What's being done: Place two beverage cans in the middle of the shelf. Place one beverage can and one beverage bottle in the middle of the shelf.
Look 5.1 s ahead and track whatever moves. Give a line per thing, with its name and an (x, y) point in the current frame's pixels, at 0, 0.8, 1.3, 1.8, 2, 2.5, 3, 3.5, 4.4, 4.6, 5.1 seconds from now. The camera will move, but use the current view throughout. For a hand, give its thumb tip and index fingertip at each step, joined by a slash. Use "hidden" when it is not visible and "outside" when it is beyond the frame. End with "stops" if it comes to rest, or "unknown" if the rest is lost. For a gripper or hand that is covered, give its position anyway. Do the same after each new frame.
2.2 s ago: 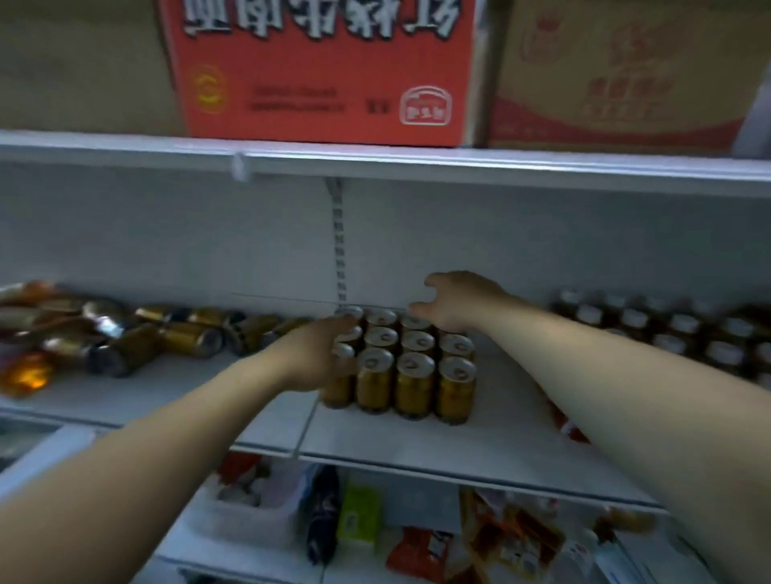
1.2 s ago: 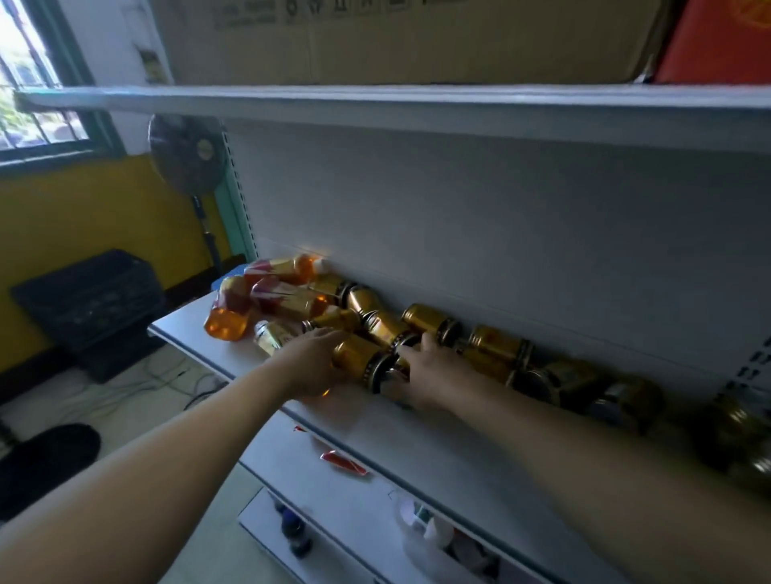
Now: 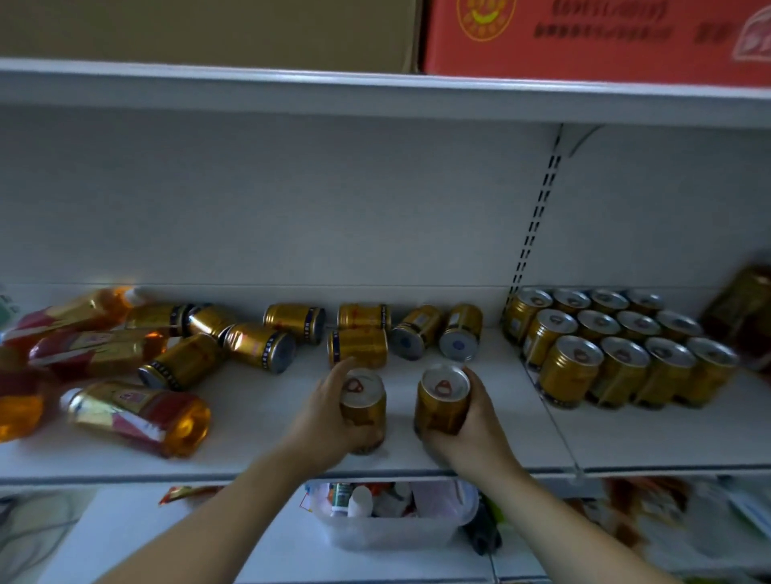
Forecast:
gold beverage can: (363, 409) (675, 418) (640, 424) (595, 406) stops
gold beverage can: (442, 401) outside (761, 443) (638, 409) (646, 409) stops
red and gold beverage bottle: (139, 418) (139, 418) (139, 418) (139, 418) (139, 418) (139, 418) (139, 418) (162, 413) (164, 415) (158, 412) (436, 403)
gold beverage can: (259, 347) (259, 347) (259, 347) (259, 347) (259, 347) (259, 347) (259, 347) (237, 341) (268, 388) (297, 409) (589, 443)
left hand: (378, 435)/(360, 361) (718, 453)/(687, 383) (672, 459)/(648, 398) (617, 437)/(594, 375) (627, 436)/(581, 365) (436, 444)/(389, 385) (165, 479)/(118, 429) (154, 384)/(91, 377) (164, 393)/(110, 389) (167, 420)/(94, 374) (462, 423)/(433, 359)
right hand: (412, 427)/(438, 369) outside (749, 451)/(768, 411) (624, 423)/(641, 370) (635, 410)/(641, 357) (499, 357)/(489, 305) (224, 380)/(251, 336) (222, 367)/(238, 322) (235, 409)/(281, 348) (263, 413)/(300, 366) (559, 432)/(617, 376)

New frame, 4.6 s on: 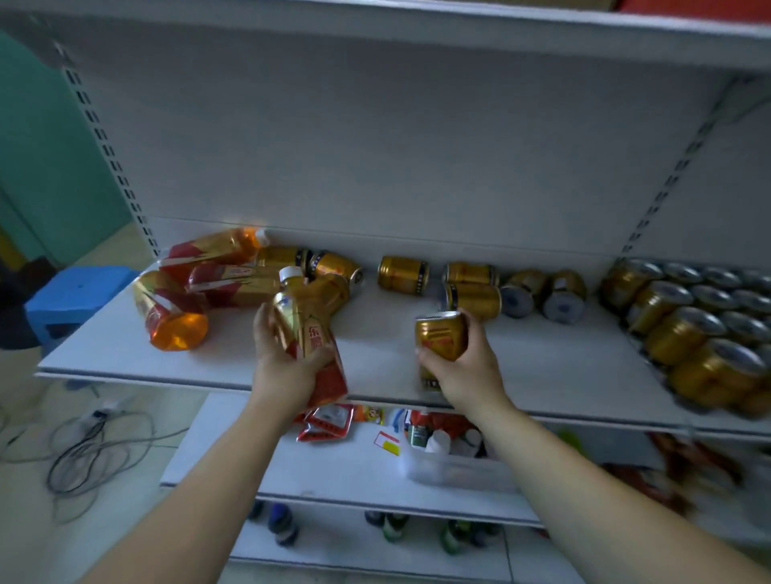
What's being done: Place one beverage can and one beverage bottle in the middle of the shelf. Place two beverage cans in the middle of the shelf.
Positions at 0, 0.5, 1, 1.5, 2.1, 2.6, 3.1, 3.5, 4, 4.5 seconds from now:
red and gold beverage bottle: (308, 341) (609, 351) outside outside outside outside outside outside stops
gold beverage can: (441, 348) (747, 394) outside outside outside stops
left hand: (328, 346)/(268, 300) (646, 365)/(604, 309) outside outside outside outside outside outside (661, 394)/(603, 343) (443, 371)/(400, 335)
right hand: (414, 348)/(444, 311) (733, 382)/outside outside outside outside outside outside outside (673, 316)/(646, 277) (486, 329)/(484, 288)

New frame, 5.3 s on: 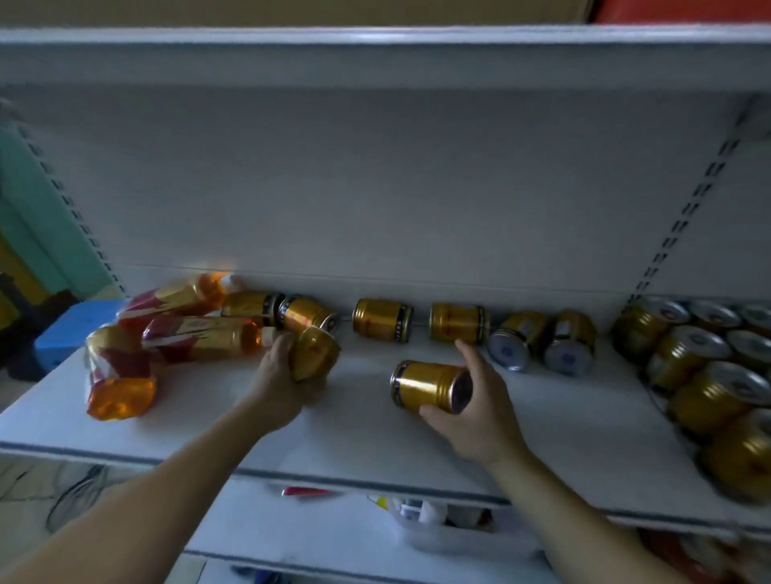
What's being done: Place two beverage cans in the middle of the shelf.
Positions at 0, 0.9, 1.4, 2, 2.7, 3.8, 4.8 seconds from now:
gold beverage can: (312, 355) (590, 485) outside outside (713, 292) (684, 283) (684, 283)
gold beverage can: (430, 387) outside outside outside outside stops
left hand: (324, 385)/(303, 339) (596, 507)/(579, 426) outside outside (724, 307)/(703, 266) (685, 448)/(615, 380) (158, 396)/(121, 360)
right hand: (418, 407)/(453, 336) outside outside outside outside (725, 382)/(683, 324) (223, 357)/(241, 323)

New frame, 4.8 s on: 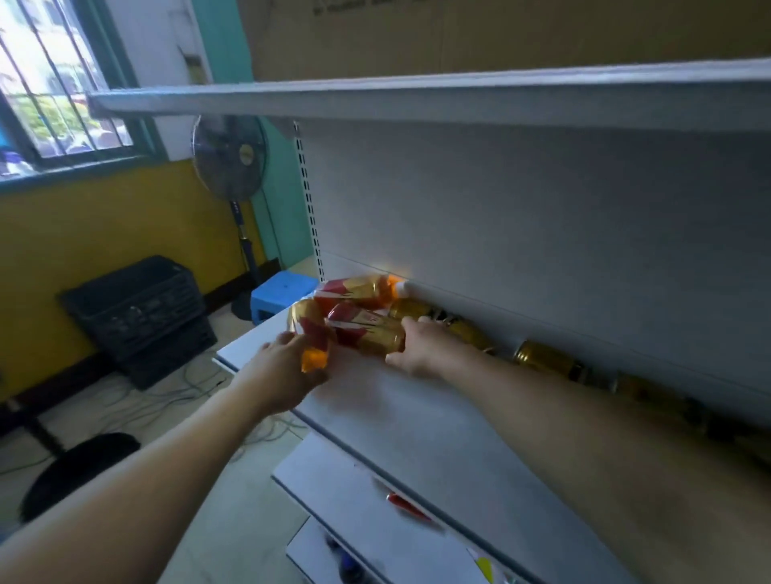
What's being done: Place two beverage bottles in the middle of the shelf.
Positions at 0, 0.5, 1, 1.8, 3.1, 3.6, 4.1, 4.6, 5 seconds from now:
red and gold beverage bottle: (308, 335) (309, 345) (382, 353) (489, 418) hidden hidden outside outside outside
red and gold beverage bottle: (366, 330) (373, 344) (447, 397) (693, 562) hidden hidden hidden hidden hidden
left hand: (329, 371)/(311, 332) (309, 338)/(295, 333) (363, 402)/(340, 330) (491, 439)/(491, 424) unknown
right hand: (383, 356)/(404, 329) (397, 375)/(405, 343) (460, 343)/(493, 311) (759, 524)/(715, 510) unknown

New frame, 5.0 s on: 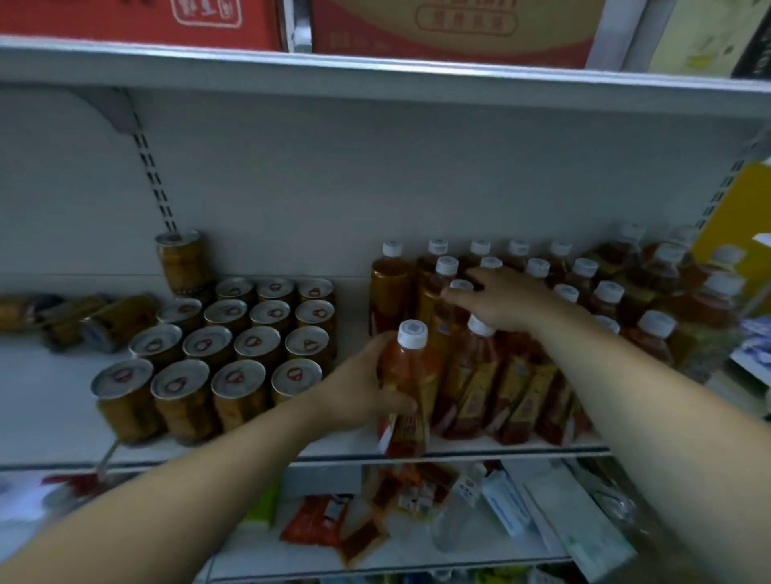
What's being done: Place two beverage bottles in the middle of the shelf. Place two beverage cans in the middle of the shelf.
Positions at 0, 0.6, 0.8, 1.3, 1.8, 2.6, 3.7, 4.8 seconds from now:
red and gold beverage bottle: (407, 388) (394, 311) (395, 311) (403, 298) stops
gold beverage can: (70, 321) (70, 321) (70, 321) (70, 321) (70, 321) (74, 315) (0, 318) (215, 251)
gold beverage can: (119, 321) (119, 321) (119, 321) (119, 321) (119, 321) (127, 331) (31, 333) (261, 261)
left hand: (416, 407)/(414, 339) (411, 324)/(400, 272) (406, 337)/(393, 276) (351, 323)/(354, 286) (38, 382)/(41, 331) (49, 346)/(61, 289) outside (213, 270)/(218, 222)
right hand: (440, 287)/(462, 283) (441, 296)/(457, 267) (439, 297)/(456, 269) (430, 284)/(453, 279) (141, 316)/(184, 294) (97, 313)/(150, 298) (26, 319)/(57, 296) (252, 273)/(276, 235)

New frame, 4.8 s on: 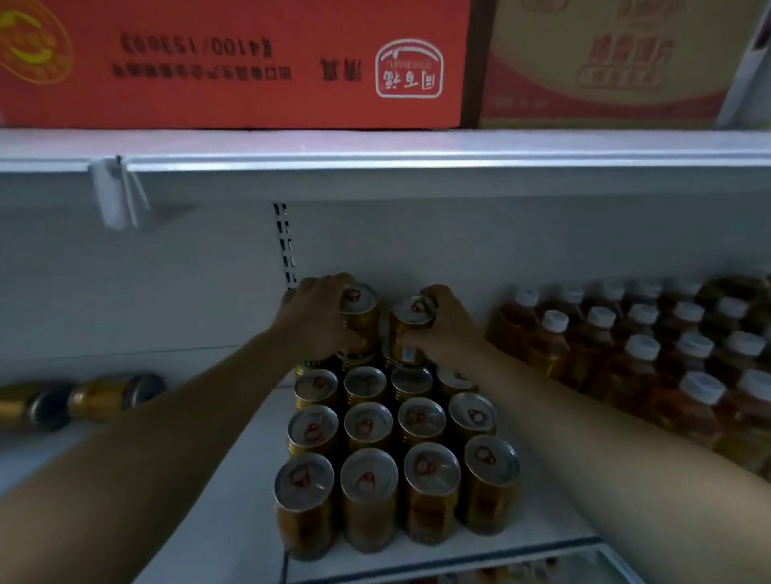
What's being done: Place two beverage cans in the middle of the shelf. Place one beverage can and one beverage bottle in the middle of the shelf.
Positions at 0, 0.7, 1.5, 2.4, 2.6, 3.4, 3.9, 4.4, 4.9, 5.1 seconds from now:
gold beverage can: (357, 319) (351, 324) hidden hidden hidden (401, 316) stops
gold beverage can: (413, 328) (400, 321) hidden hidden hidden (373, 330) (373, 330) hidden hidden hidden
red and gold beverage bottle: outside outside outside outside outside outside (104, 484) (302, 357) (370, 335) (376, 333)
gold beverage can: outside outside outside outside outside outside outside (397, 424) (451, 339) (446, 325)
left hand: (364, 341)/(353, 287) (363, 337)/(326, 283) outside outside outside outside (50, 553)/(93, 448) (298, 378)/(304, 332) (379, 359)/(370, 316) (395, 355)/(375, 312)
right hand: (400, 340)/(418, 297) (385, 329)/(400, 286) outside outside outside outside outside/(215, 580) (368, 407)/(397, 379) (429, 341)/(445, 329) (429, 332)/(437, 317)

